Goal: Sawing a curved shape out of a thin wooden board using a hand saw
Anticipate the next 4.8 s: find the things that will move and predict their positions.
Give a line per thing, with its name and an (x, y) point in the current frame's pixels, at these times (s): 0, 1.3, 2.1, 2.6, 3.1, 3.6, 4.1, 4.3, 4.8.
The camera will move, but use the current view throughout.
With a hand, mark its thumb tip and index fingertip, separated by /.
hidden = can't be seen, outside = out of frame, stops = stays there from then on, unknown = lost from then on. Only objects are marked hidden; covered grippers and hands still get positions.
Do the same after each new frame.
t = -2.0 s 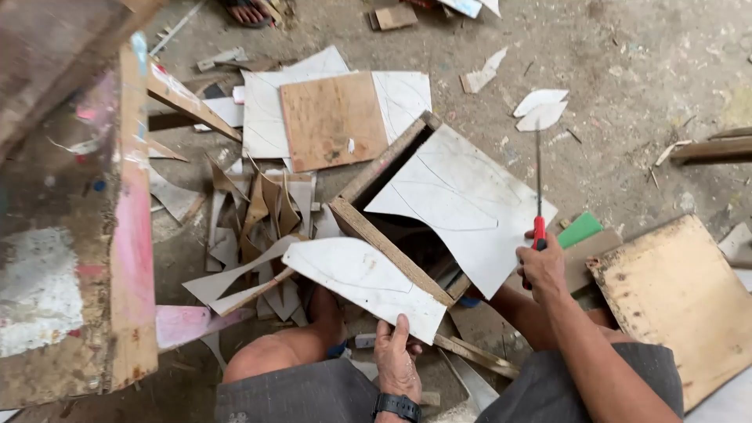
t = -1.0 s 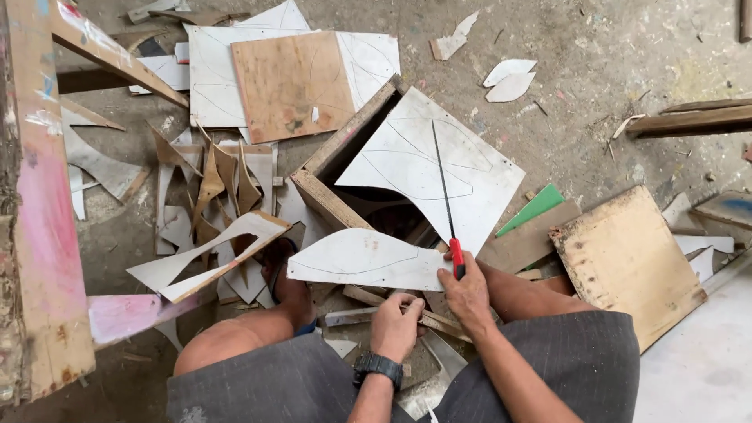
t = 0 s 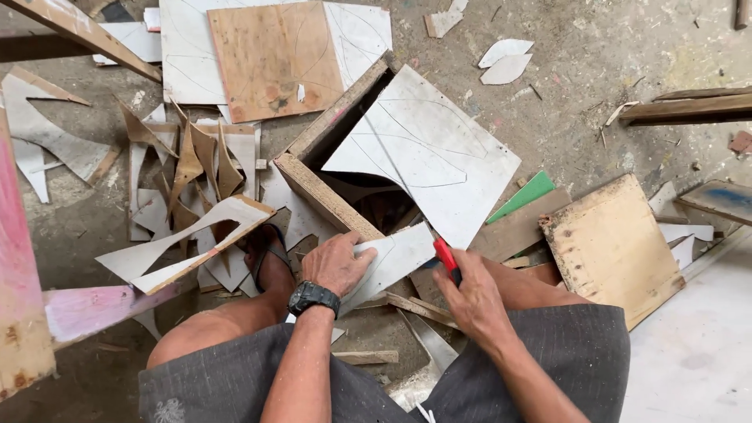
red-handled hand saw: (419, 211) (415, 277) (419, 264) (415, 277) (418, 281) (419, 282) (404, 264) (410, 270) (397, 256)
left hand: (376, 250)/(364, 248) (385, 235)/(352, 255) (384, 235)/(356, 263) (382, 234)/(355, 258) (381, 237)/(356, 260) (379, 240)/(362, 261) (379, 240)/(361, 262) (380, 241)/(360, 266) (380, 239)/(365, 262)
right hand: (435, 275)/(439, 258) (442, 338)/(435, 297) (447, 322)/(441, 285) (443, 343)/(436, 301) (449, 346)/(438, 304) (456, 347)/(444, 305) (431, 320)/(420, 280) (441, 327)/(428, 286) (421, 305)/(411, 268)

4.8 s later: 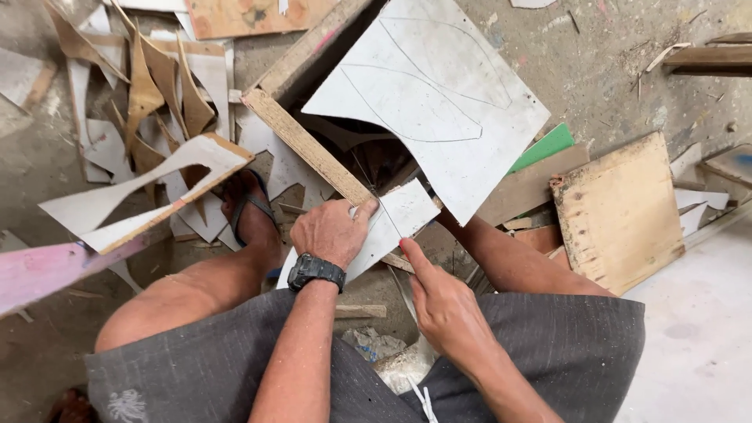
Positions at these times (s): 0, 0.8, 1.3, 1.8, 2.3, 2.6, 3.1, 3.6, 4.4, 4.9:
red-handled hand saw: (391, 223) (392, 224) (421, 263) (406, 244) (394, 224) (395, 224) (397, 224) (413, 244) (431, 262) (402, 228)
left hand: (372, 200)/(354, 224) (372, 200)/(354, 219) (372, 200)/(358, 205) (372, 199)/(358, 211) (372, 199)/(356, 221) (372, 199)/(354, 223) (383, 221)/(350, 229) (383, 220)/(347, 233) (375, 211)/(342, 223) (379, 217)/(342, 222)
right hand: (415, 282)/(406, 238) (415, 283)/(407, 240) (456, 338)/(445, 289) (436, 310)/(423, 264) (422, 280)/(405, 238) (421, 280)/(415, 235) (423, 281)/(419, 237) (447, 304)/(432, 263) (463, 327)/(464, 281) (425, 279)/(423, 252)

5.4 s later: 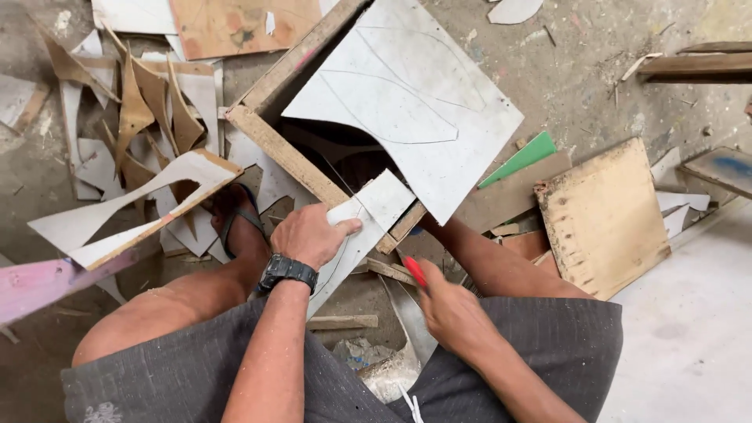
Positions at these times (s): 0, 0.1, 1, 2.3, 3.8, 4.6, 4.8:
red-handled hand saw: (388, 236) (381, 229) (381, 230) (553, 249) (432, 271) (486, 275) (358, 299)
narrow white board with traced curve: (354, 239) (352, 237) (350, 237) (349, 270) (415, 412) outside outside
small white square offcut: hidden hidden hidden hidden hidden (430, 246) (377, 272)
left hand: (361, 220)/(327, 230) (358, 220)/(324, 212) (359, 221)/(329, 215) (342, 275)/(295, 297) (416, 414)/(379, 386) (270, 381)/(283, 362) (101, 405)/(140, 412)
right hand: (425, 295)/(420, 266) (415, 284)/(411, 255) (415, 285)/(411, 261) (542, 365)/(554, 326) (448, 357)/(468, 337) (476, 376)/(483, 336) (397, 377)/(396, 365)

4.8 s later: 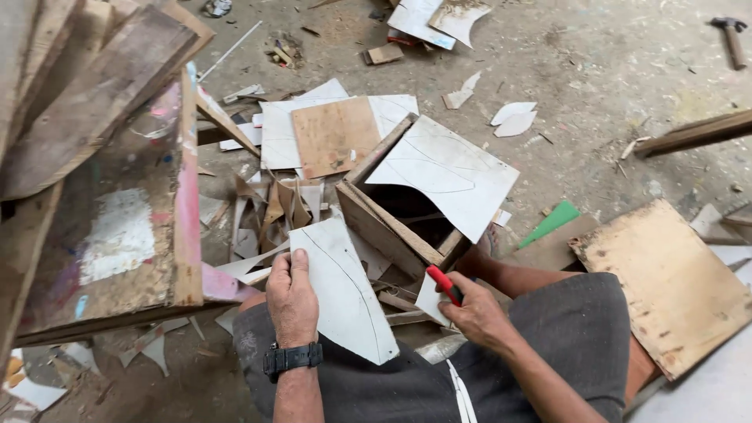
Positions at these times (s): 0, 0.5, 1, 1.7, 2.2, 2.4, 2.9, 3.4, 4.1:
red-handled hand saw: (411, 249) (438, 228) (444, 238) (429, 241) stops
narrow white board with traced curve: (342, 291) (375, 296) (427, 259) (429, 266) stops
small white square offcut: (432, 300) (397, 297) (364, 294) stops
left hand: (297, 252)/(306, 270) (330, 257)/(338, 279) (393, 237)/(398, 247) (402, 230)/(396, 245) (400, 226)/(384, 237) (401, 225)/(390, 236) (401, 225)/(387, 236) (398, 222)/(385, 231) (400, 224)/(390, 235)
right hand: (441, 305)/(440, 298) (449, 288)/(446, 272) (469, 279)/(466, 255) (451, 276)/(448, 255) (454, 275)/(452, 255) (455, 279)/(452, 256) (448, 280)/(444, 254) (453, 273)/(451, 250) (453, 276)/(450, 252)

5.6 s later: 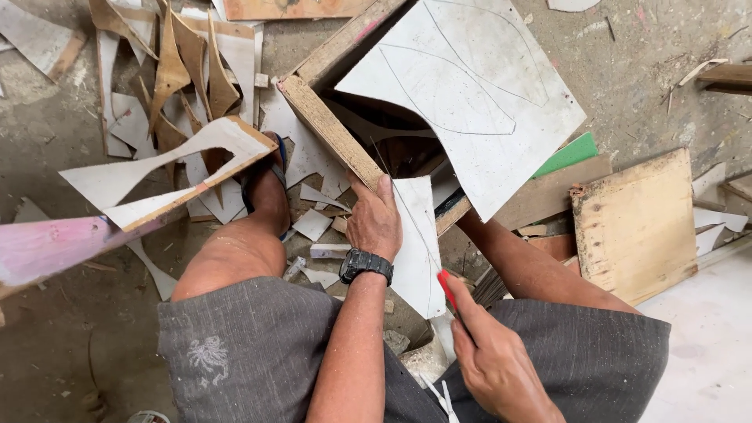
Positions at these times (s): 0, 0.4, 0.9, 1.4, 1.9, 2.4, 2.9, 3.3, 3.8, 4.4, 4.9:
red-handled hand saw: (428, 251) (418, 234) (431, 247) (412, 212) (410, 210) (415, 213) (448, 258) (424, 227) (423, 226) (423, 227) (466, 277)
left hand: (383, 176)/(345, 173) (382, 178)/(353, 178) (382, 177)/(370, 192) (381, 186)/(345, 172) (385, 187)/(345, 174) (385, 187)/(345, 174) (385, 186)/(343, 174) (386, 187)/(345, 174) (383, 187)/(344, 175) (396, 203)/(346, 175) (397, 202)/(361, 187)
right hand: (458, 323)/(446, 274) (444, 298)/(424, 251) (463, 320)/(452, 269) (438, 268)/(427, 221) (436, 267)/(425, 221) (443, 267)/(428, 223) (488, 330)/(473, 280) (456, 292)/(437, 244) (455, 286)/(437, 240) (454, 286)/(436, 237) (513, 359)/(496, 306)

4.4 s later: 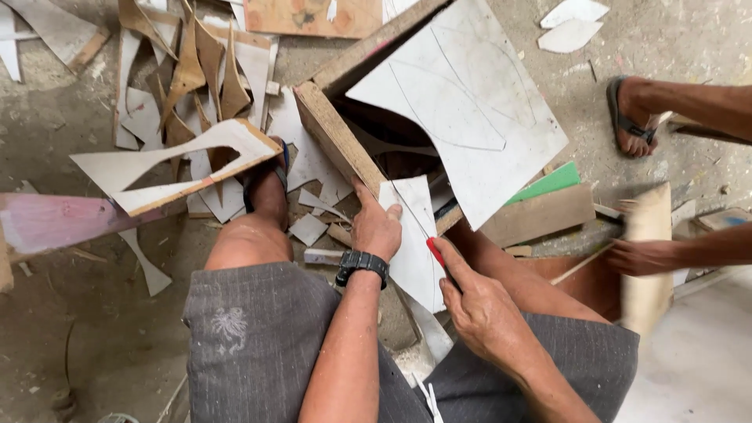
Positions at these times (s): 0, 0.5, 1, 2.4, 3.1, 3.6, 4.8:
red-handled hand saw: (419, 226) (456, 276) (425, 232) (440, 247) (450, 258) (422, 225) (453, 263)
left hand: (394, 206)/(349, 177) (395, 206)/(362, 190) (395, 207)/(364, 190) (395, 204)/(359, 188) (396, 205)/(358, 186) (395, 204)/(359, 189) (395, 205)/(364, 190)
right hand: (446, 281)/(431, 236) (496, 353)/(483, 303) (458, 292)/(442, 247) (476, 309)/(458, 264) (491, 324)/(469, 275) (454, 275)/(436, 236) (494, 333)/(474, 285)

